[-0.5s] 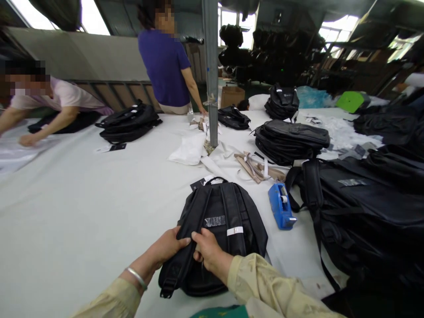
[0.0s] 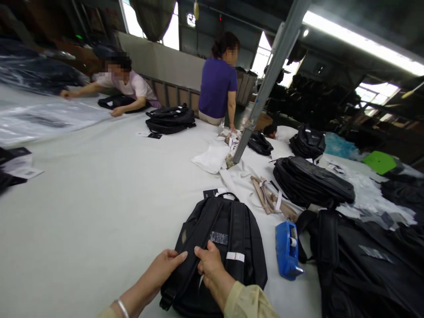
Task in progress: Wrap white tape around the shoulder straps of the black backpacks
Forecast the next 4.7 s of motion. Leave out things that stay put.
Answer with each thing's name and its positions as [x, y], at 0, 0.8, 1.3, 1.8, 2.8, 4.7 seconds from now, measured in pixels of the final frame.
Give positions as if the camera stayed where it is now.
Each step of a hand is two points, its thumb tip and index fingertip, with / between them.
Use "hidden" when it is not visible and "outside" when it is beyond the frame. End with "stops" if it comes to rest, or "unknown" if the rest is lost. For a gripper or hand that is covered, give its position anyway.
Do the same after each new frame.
white and tan tape strip: [201, 279] [206, 257] [198, 252] [193, 251] [191, 248] [199, 250]
left hand: [190, 251]/[184, 254] [196, 252]/[195, 257] [193, 260]/[193, 260] [192, 247]/[189, 261] [192, 244]/[194, 253] [200, 249]/[199, 252]
right hand: [196, 248]/[199, 243] [205, 260]/[206, 258] [196, 245]/[198, 235] [193, 238]/[187, 229] [193, 257]/[190, 253] [295, 279]/[302, 286]

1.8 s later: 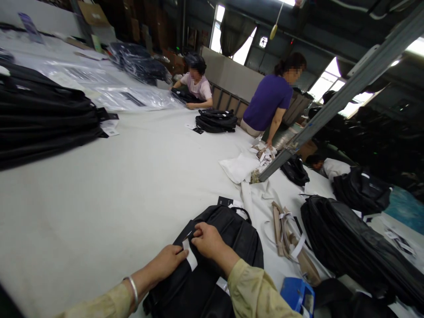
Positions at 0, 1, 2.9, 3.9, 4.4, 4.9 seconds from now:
black backpack with short label: [211, 263] [214, 267] [214, 267] [212, 272] stops
left hand: [190, 250]/[182, 262] [191, 247]/[189, 256] [196, 255]/[194, 257] [193, 260]/[193, 263] stops
right hand: [194, 241]/[192, 228] [187, 260]/[186, 254] outside [197, 268]/[200, 274] [198, 270]/[199, 279] [194, 274]/[197, 276]

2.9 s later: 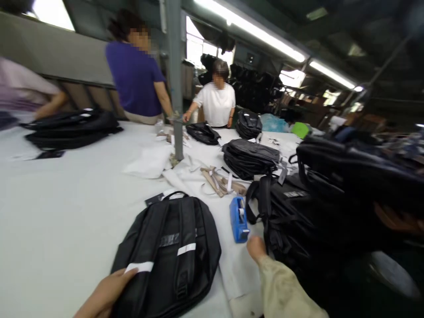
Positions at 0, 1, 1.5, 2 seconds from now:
right hand: [243, 243]/[247, 245] [147, 271]/[153, 271] [147, 272]/[152, 275] [147, 278]/[150, 275]

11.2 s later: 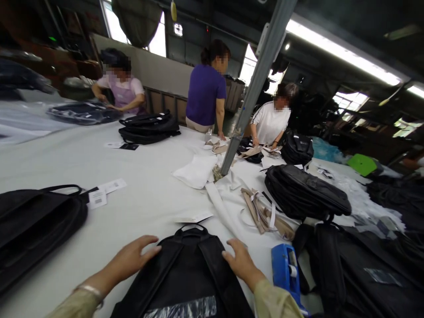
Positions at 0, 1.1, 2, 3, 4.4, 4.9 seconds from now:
black backpack with long label: [184, 287] [192, 257] [193, 261] [187, 265] outside [192, 288]
left hand: [159, 249]/[155, 246] [182, 250]/[191, 235] [187, 243]/[183, 245] [184, 243]/[185, 233] unknown
right hand: [225, 256]/[225, 247] [205, 248]/[199, 230] [203, 243]/[202, 242] [196, 266]/[193, 242] outside outside

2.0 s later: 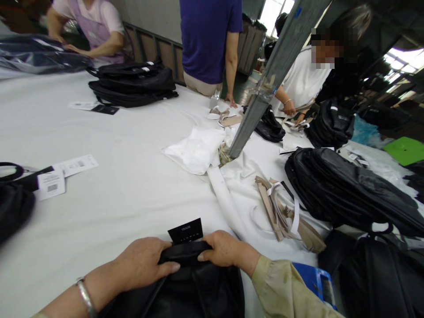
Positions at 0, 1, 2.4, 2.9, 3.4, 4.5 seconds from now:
black backpack with long label: [182, 293] [175, 293] outside outside outside hidden
left hand: [175, 264]/[171, 262] [172, 259]/[176, 241] unknown
right hand: [200, 262]/[199, 257] [188, 294]/[186, 258] outside outside outside unknown

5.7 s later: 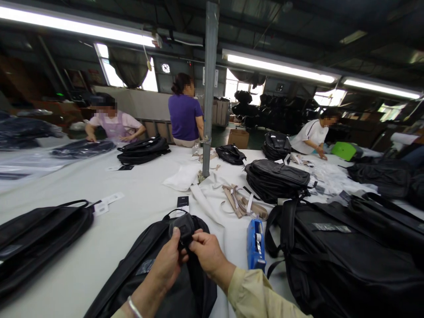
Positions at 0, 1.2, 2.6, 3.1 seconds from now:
black backpack with long label: [162, 276] [167, 278] [168, 243] [168, 243]
left hand: [182, 229]/[195, 232] [164, 222]/[174, 221] unknown
right hand: [186, 246]/[187, 250] [183, 277]/[181, 281] unknown

